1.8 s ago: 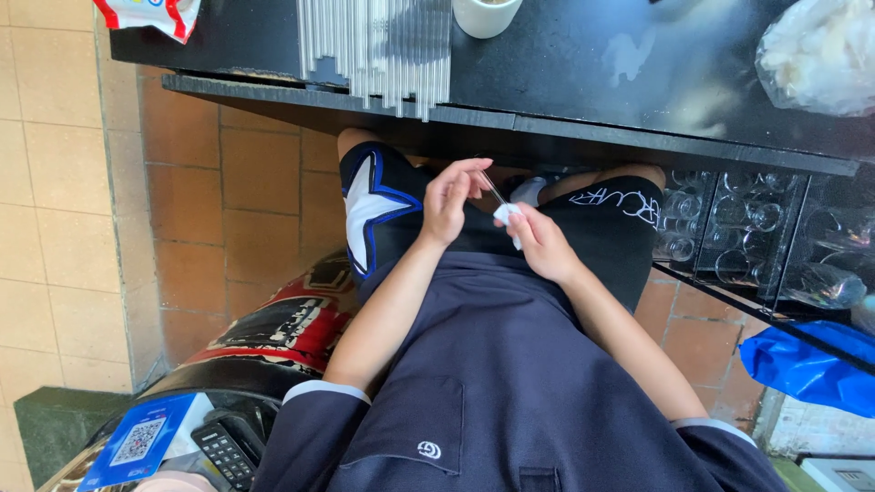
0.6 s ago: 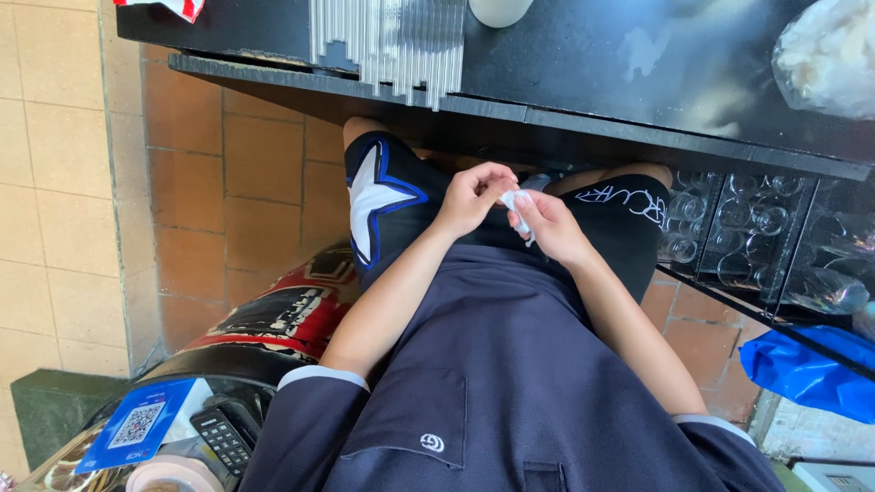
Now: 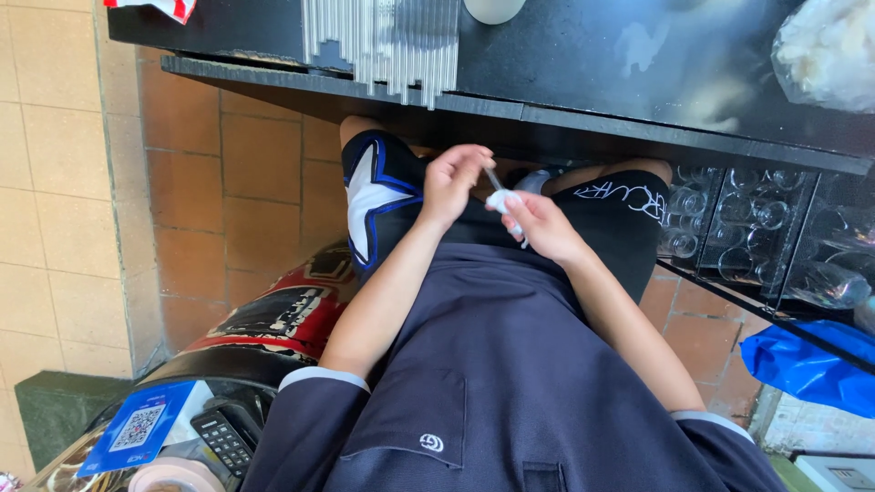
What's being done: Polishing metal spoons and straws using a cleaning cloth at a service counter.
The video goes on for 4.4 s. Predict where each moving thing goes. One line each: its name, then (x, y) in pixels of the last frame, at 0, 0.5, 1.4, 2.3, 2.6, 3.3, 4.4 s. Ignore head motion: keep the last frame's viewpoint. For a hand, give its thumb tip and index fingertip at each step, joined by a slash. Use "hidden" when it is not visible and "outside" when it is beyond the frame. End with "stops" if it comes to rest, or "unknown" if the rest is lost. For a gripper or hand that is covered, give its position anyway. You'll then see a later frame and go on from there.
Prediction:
white cleaning cloth: (502, 205) (495, 201) (506, 201) (515, 205) (508, 202) (517, 212) (560, 179)
thin shiny straw: (498, 187) (479, 176) (495, 183) (504, 184) (538, 240) (512, 193) hidden
left hand: (473, 153)/(482, 149) (442, 138)/(451, 136) (457, 143)/(471, 144) (462, 145)/(474, 145) (505, 179)/(510, 181) (483, 161)/(488, 162) (402, 93)/(384, 95)
right hand: (507, 199)/(491, 211) (504, 197)/(493, 208) (512, 196)/(501, 215) (523, 196)/(517, 221) (514, 190)/(502, 212) (524, 203)/(512, 227) (578, 158)/(546, 168)

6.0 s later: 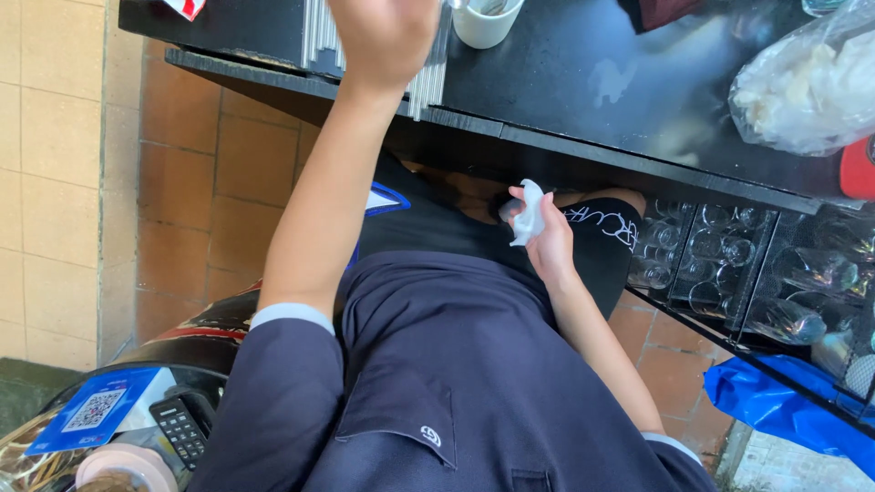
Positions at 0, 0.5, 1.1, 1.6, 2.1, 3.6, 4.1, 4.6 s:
white cleaning cloth: (528, 213) (515, 214) (531, 183) (515, 199) (502, 195) (497, 194) (513, 181) (548, 161)
thin shiny straw: hidden (524, 176) (535, 165) (559, 184) (547, 184) (545, 186) (556, 176) (535, 194)
right hand: (553, 193)/(516, 189) (538, 196)/(528, 193) (554, 198)/(542, 192) (545, 196)/(539, 185) (534, 199)/(520, 195) (521, 199)/(508, 190) (537, 185)/(525, 178) (569, 174)/(554, 161)

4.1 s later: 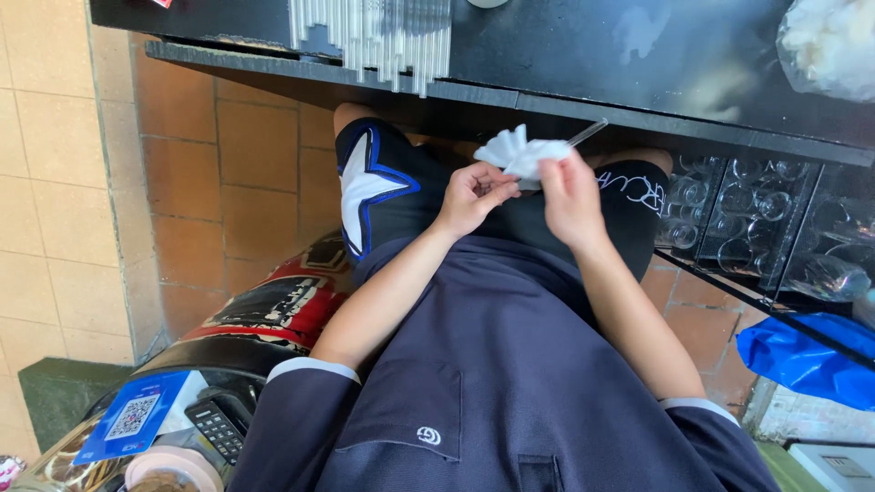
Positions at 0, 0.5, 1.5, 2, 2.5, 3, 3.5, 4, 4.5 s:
white cleaning cloth: (522, 154) (559, 129) (516, 169) (515, 170) (540, 147) (564, 133) (585, 136) (560, 189) (506, 207)
thin shiny straw: (569, 144) (546, 166) (568, 157) (562, 154) (555, 160) (553, 171) (551, 176) (593, 141) (528, 164)
left hand: (510, 189)/(509, 181) (514, 188)/(515, 185) (514, 192)/(516, 183) (515, 193)/(515, 189) (515, 193)/(515, 189) (516, 194)/(515, 191) (518, 197)/(519, 192) (513, 194)/(522, 182) (497, 171)/(516, 169)
right hand: (548, 157)/(535, 150) (583, 142)/(566, 128) (539, 174)/(525, 159) (536, 171)/(523, 161) (564, 152)/(550, 149) (586, 142)/(577, 131) (617, 136)/(595, 127) (568, 170)/(561, 163) (519, 199)/(507, 186)

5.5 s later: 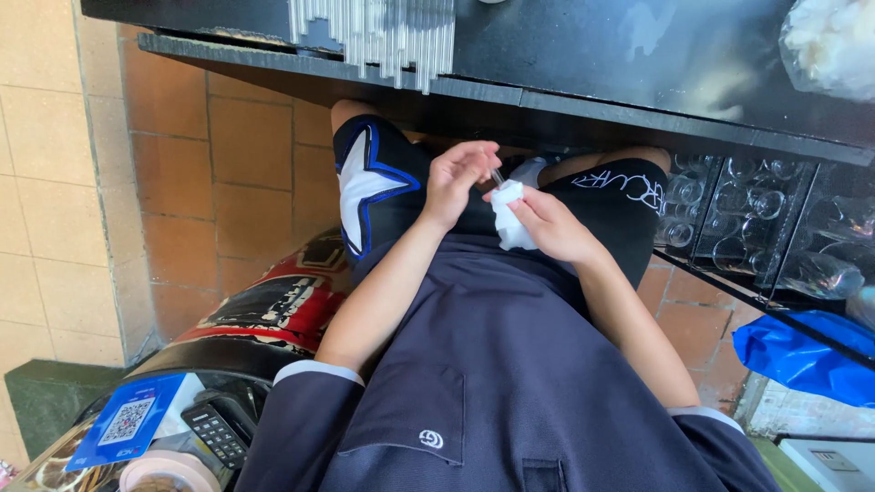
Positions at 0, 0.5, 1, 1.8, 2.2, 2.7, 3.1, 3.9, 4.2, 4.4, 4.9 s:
white cleaning cloth: (510, 215) (516, 211) (522, 221) (509, 224) (508, 213) (511, 219) (523, 184) (550, 143) (528, 150) (504, 165) (631, 126)
thin shiny straw: (499, 180) (517, 204) (493, 176) (502, 186) (525, 225) (502, 180) (521, 186) (552, 157) (577, 139) (556, 147) (525, 139)
left hand: (482, 158)/(491, 145) (497, 177)/(505, 167) (459, 142)/(469, 132) (484, 155)/(493, 147) (500, 171)/(508, 167) (481, 155)/(490, 146) (500, 162)/(520, 160) (508, 179)/(515, 195) (504, 177)/(511, 189) (506, 178)/(515, 182) (473, 177)/(480, 190)
right hand: (510, 199)/(489, 198) (514, 190)/(498, 198) (516, 204)/(496, 213) (511, 207)/(493, 209) (512, 197)/(499, 202) (511, 201)/(491, 210) (537, 165)/(516, 164) (588, 146)/(573, 143) (551, 152)/(535, 152) (519, 167)/(502, 162) (671, 132)/(653, 115)

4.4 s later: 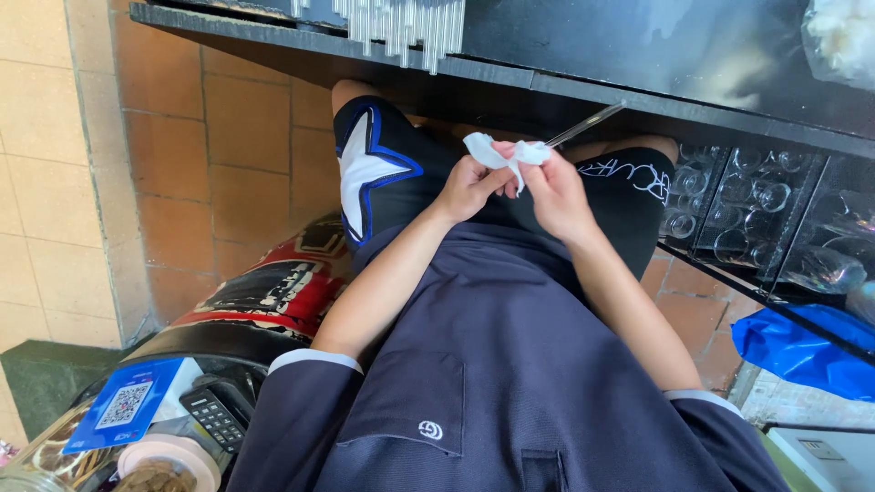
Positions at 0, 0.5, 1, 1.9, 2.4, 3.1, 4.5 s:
white cleaning cloth: (509, 154) (642, 115) (554, 154) (569, 161) (580, 152) (534, 171) (613, 154)
thin shiny straw: (563, 137) (532, 127) hidden hidden hidden hidden hidden
thin shiny straw: hidden hidden hidden hidden hidden (589, 140) (566, 169)
left hand: (510, 168)/(520, 172) (477, 166)/(484, 180) (315, 3)/(308, 36) unknown
right hand: (525, 157)/(507, 151) (683, 121)/(665, 104) (589, 155)/(571, 138) (621, 163)/(582, 139) (650, 156)/(596, 122) (563, 163)/(548, 154) (642, 138)/(608, 109)

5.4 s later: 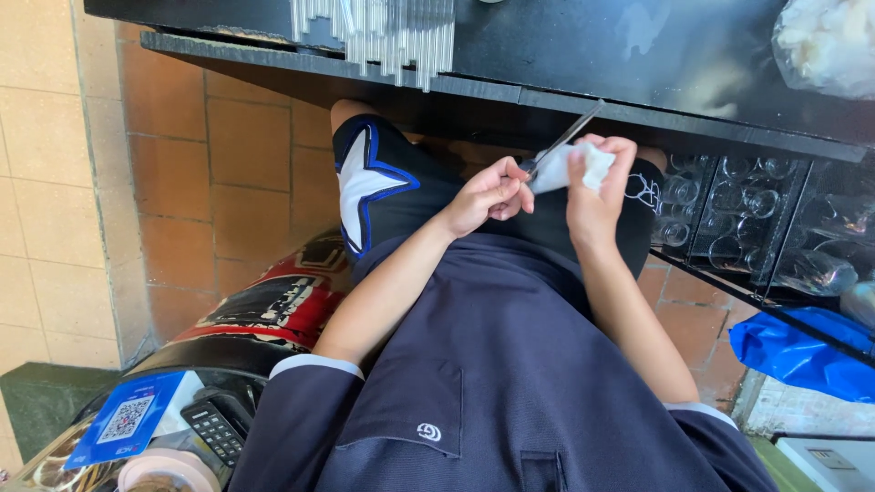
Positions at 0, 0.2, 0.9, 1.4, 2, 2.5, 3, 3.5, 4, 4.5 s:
white cleaning cloth: (571, 167) (548, 171) (582, 170) (542, 178) (549, 172) (566, 158) (582, 149) (547, 180) (508, 213) (513, 217)
thin shiny straw: (561, 142) (567, 137) (555, 185) (573, 153) (585, 152) (563, 170) (560, 177) (601, 160) (505, 184) (519, 224)
left hand: (513, 180)/(519, 182) (516, 178)/(520, 182) (528, 201)/(534, 200) (522, 190)/(524, 189) (526, 195)/(527, 191) (524, 195)/(527, 192) (525, 196)/(528, 194) (510, 170)/(514, 163) (494, 161)/(508, 147) (501, 168)/(510, 169)
right hand: (578, 151)/(602, 146) (556, 178)/(563, 153) (609, 141)/(592, 138) (543, 159)/(532, 137) (562, 152)/(550, 128) (587, 134)/(572, 114) (616, 124)/(599, 97) (561, 162)/(551, 140) (511, 196)/(495, 211) (504, 197)/(484, 202)

